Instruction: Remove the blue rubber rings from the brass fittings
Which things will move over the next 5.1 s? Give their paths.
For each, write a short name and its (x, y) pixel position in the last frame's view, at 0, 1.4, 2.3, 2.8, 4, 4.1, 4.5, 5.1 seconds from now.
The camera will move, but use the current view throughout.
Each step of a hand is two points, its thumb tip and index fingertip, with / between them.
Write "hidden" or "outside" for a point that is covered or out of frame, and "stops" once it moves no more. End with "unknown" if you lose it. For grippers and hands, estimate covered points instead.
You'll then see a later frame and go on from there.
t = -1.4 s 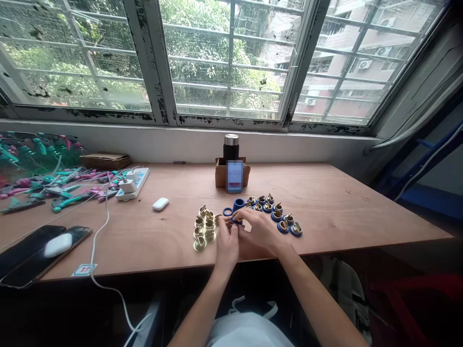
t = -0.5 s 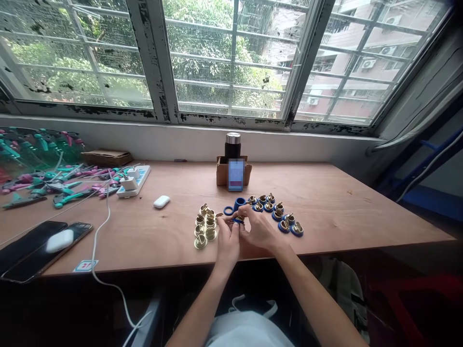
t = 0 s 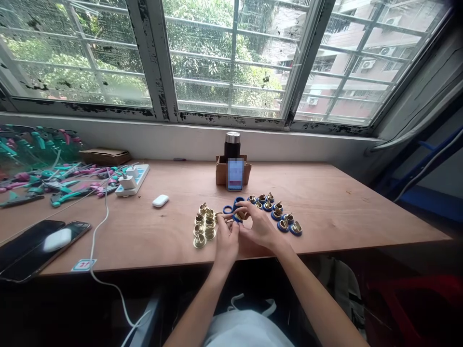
blue rubber ring: (237, 216) (236, 220) (237, 221) (237, 221) (240, 198) stops
right hand: (240, 224)/(235, 206) (239, 225)/(232, 211) (236, 227)/(230, 221) (238, 228)/(234, 219) (238, 202)/(235, 197) (238, 203)/(234, 197) (243, 197)/(240, 194) (242, 220)/(242, 217)

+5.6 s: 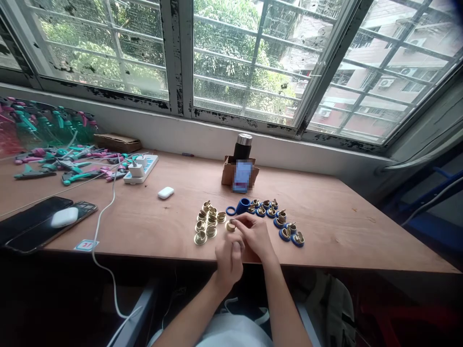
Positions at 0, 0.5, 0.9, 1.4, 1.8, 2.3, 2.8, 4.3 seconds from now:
brass fitting: (231, 226) (221, 226) stops
brass fitting: (285, 233) (285, 233) (285, 233) (283, 232) (268, 232) (251, 225) stops
blue rubber ring: (284, 236) (284, 236) (284, 236) (281, 235) (267, 234) (248, 226) stops
left hand: (238, 240)/(242, 248) (246, 256)/(250, 263) (247, 246)/(252, 254) (249, 228)/(252, 237) (251, 229)/(248, 234) (248, 223)/(251, 228) (250, 225)/(251, 227) (247, 231)/(250, 223)
right hand: (233, 221)/(232, 223) (223, 223)/(220, 222) (247, 218)/(244, 217) (275, 233)/(275, 230) (261, 232)/(262, 228) (249, 231)/(247, 219) (249, 231)/(245, 220) (249, 234)/(253, 218)

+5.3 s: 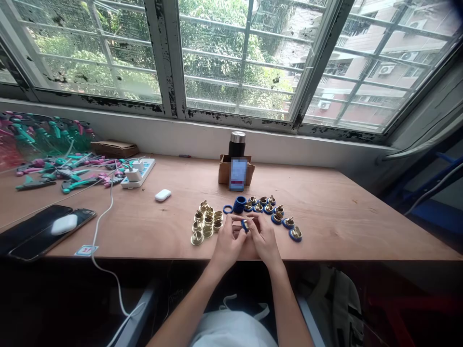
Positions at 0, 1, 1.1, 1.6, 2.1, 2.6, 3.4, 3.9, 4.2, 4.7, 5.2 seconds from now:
blue rubber ring: (244, 226) (242, 226) (242, 226) (241, 224) (241, 228) (243, 228) (255, 212) (242, 199) stops
left hand: (246, 229)/(245, 221) (242, 225)/(245, 223) (241, 225)/(244, 224) (241, 222)/(245, 222) (239, 223)/(243, 226) (240, 224)/(242, 224) (243, 222)/(242, 220) (246, 225)/(241, 222) (247, 226)/(243, 223) (241, 222)/(241, 221) (238, 221)/(238, 218)
right hand: (250, 220)/(246, 218) (245, 224)/(242, 223) (245, 225)/(242, 223) (246, 226)/(241, 222) (245, 229)/(239, 223) (242, 233)/(238, 220) (252, 217)/(254, 204) (241, 202)/(240, 194) (241, 202)/(239, 194) (243, 202)/(241, 192) (246, 215)/(244, 217)

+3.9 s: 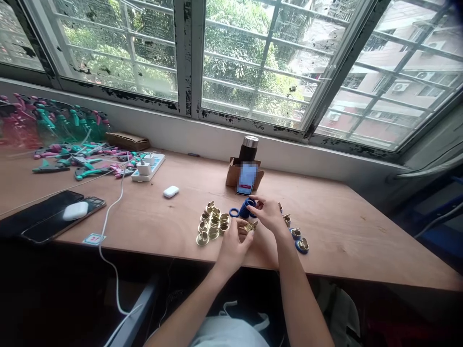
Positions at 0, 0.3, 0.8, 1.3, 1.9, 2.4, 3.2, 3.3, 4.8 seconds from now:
brass fitting: (250, 227) (250, 227) (249, 226) (249, 226) (232, 224) stops
brass fitting: (266, 213) (266, 213) (266, 213) (266, 213) (266, 213) (265, 215) (267, 224) (265, 224) (249, 233)
blue rubber ring: (266, 216) (266, 216) (266, 216) (266, 216) (266, 216) (264, 218) (265, 225) (262, 225) (247, 233)
left hand: (254, 231)/(249, 227) (255, 232)/(250, 228) (249, 227)/(248, 226) (247, 225)/(246, 223) (255, 249)/(252, 264) (251, 242)/(256, 247) (255, 233)/(257, 235) (256, 232)/(256, 227) (253, 240)/(255, 231)
right hand: (249, 206)/(248, 198) (248, 207)/(247, 198) (251, 206)/(249, 196) (255, 221)/(253, 222) (234, 221)/(231, 222) (263, 213)/(265, 207) (260, 222)/(265, 227) (261, 223)/(267, 221) (254, 234)/(245, 236)

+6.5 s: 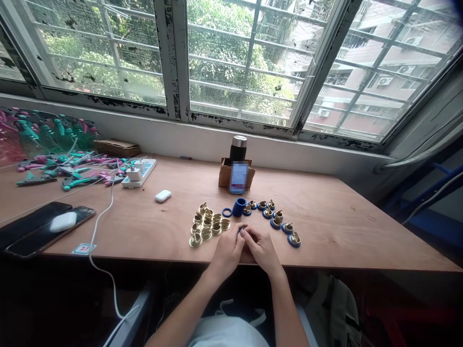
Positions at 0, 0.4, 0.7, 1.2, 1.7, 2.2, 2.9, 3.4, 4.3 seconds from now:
blue rubber ring: (240, 230) (240, 231) (249, 227) (244, 231) (239, 233) (239, 232) stops
left hand: (243, 233)/(251, 226) (243, 233)/(250, 223) (244, 230)/(247, 217) (244, 232)/(251, 229) (242, 240)/(246, 232) (239, 233)/(246, 232) (245, 239)/(250, 228) (245, 230)/(248, 226) (242, 234)/(248, 232)
right hand: (243, 231)/(239, 240) (242, 231)/(238, 236) (249, 232)/(245, 233) (243, 239)/(244, 247) (240, 245)/(246, 249) (243, 236)/(247, 247) (243, 233)/(244, 241) (242, 235)/(242, 240) (240, 241)/(245, 246)

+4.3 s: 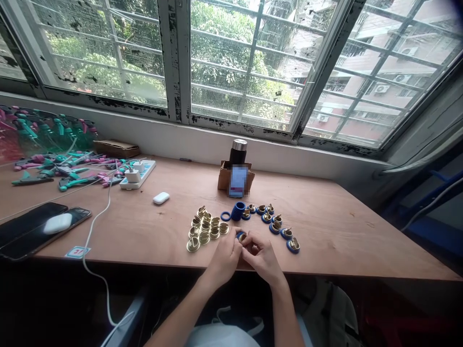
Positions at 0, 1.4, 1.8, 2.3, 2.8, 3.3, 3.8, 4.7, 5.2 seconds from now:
brass fitting: (242, 237) (246, 234) (249, 232) (249, 233) (227, 236) (223, 237) stops
blue rubber ring: (241, 235) (243, 235) (241, 235) (249, 251) (249, 257) (250, 257) (250, 257) (244, 240) (251, 212)
left hand: (241, 238)/(247, 237) (246, 241)/(248, 228) (246, 238)/(244, 231) (246, 248)/(248, 243) (243, 254)/(245, 250) (245, 255)/(247, 250) (246, 254)/(247, 250) (243, 239)/(244, 237) (238, 240)/(243, 240)
right hand: (239, 246)/(244, 251) (247, 239)/(252, 237) (248, 239)/(248, 226) (244, 238)/(247, 226) (234, 245)/(226, 233) (231, 246)/(223, 233) (231, 246)/(222, 233) (249, 241)/(247, 236) (254, 210)/(253, 210)

